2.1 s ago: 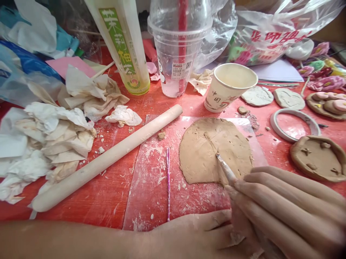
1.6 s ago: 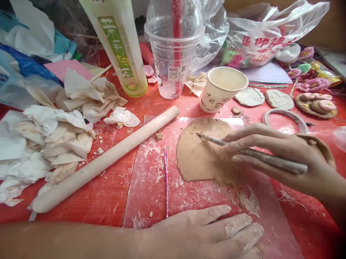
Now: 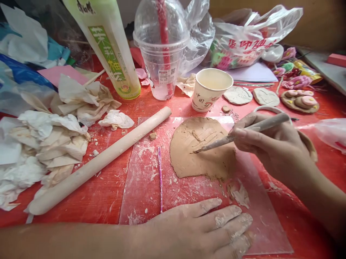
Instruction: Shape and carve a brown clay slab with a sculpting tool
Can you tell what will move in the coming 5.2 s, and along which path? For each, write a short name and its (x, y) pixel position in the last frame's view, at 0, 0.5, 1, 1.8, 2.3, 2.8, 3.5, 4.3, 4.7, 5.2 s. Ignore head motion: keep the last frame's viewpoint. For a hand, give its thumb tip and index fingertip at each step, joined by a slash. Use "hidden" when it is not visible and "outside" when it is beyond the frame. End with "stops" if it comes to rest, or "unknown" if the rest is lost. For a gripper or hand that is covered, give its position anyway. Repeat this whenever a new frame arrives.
gray clay sculpting tool: (242, 133) (264, 129) (240, 152) (276, 134) (267, 119) (272, 117) (272, 121) (271, 124) stops
right hand: (237, 129)/(242, 136) (250, 129)/(243, 131) (220, 150)/(227, 156) (246, 127)/(258, 145) (244, 116)/(249, 126) (244, 114)/(253, 129) unknown

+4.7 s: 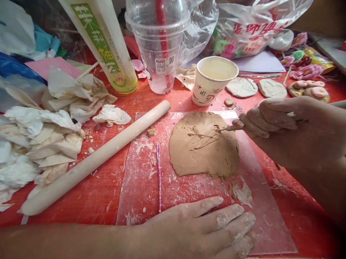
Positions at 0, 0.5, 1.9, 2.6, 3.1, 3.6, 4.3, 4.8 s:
gray clay sculpting tool: (281, 118) (282, 119) hidden (264, 133) (262, 134) (275, 138) (267, 160) (260, 176)
left hand: (227, 253)/(252, 242) (227, 255)/(251, 242) (229, 257)/(251, 244) outside/(251, 245) outside/(252, 244) outside/(253, 246) outside/(253, 244) outside/(251, 243)
right hand: (263, 108)/(296, 125) (265, 107)/(303, 123) unknown

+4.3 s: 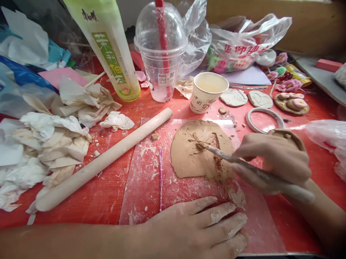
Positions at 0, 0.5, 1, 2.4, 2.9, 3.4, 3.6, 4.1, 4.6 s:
gray clay sculpting tool: (253, 161) (249, 175) (244, 179) (289, 163) (249, 101) (248, 105) (247, 106) (240, 108) (235, 112)
left hand: (224, 254)/(245, 239) outside/(244, 238) (225, 258)/(243, 240) outside/(245, 239) (222, 252)/(244, 238) (222, 251)/(244, 238) (222, 252)/(244, 238) (224, 256)/(246, 240) unknown

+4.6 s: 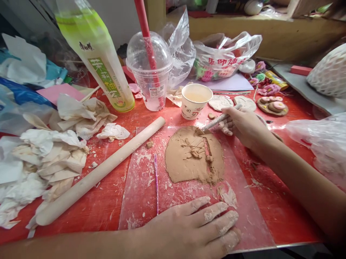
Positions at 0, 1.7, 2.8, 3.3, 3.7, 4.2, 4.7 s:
gray clay sculpting tool: (222, 118) hidden (230, 122) (220, 125) (209, 131) (202, 162) (233, 134)

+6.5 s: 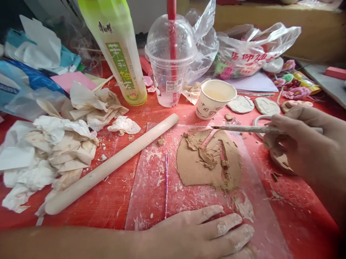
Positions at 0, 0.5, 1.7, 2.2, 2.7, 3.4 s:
gray clay sculpting tool: (245, 146) (265, 127) (255, 137) (249, 144) (242, 149) (264, 152)

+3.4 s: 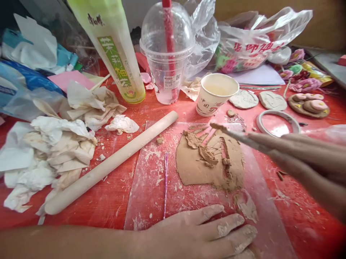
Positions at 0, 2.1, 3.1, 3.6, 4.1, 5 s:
gray clay sculpting tool: (268, 150) (246, 131) (246, 149) (248, 156) (260, 134) (243, 144)
right hand: (266, 163)/(250, 138) (239, 127)/(240, 136) (251, 155)/(229, 146) (251, 162)/(234, 152) (267, 131)/(255, 130) (239, 140)/(255, 153)

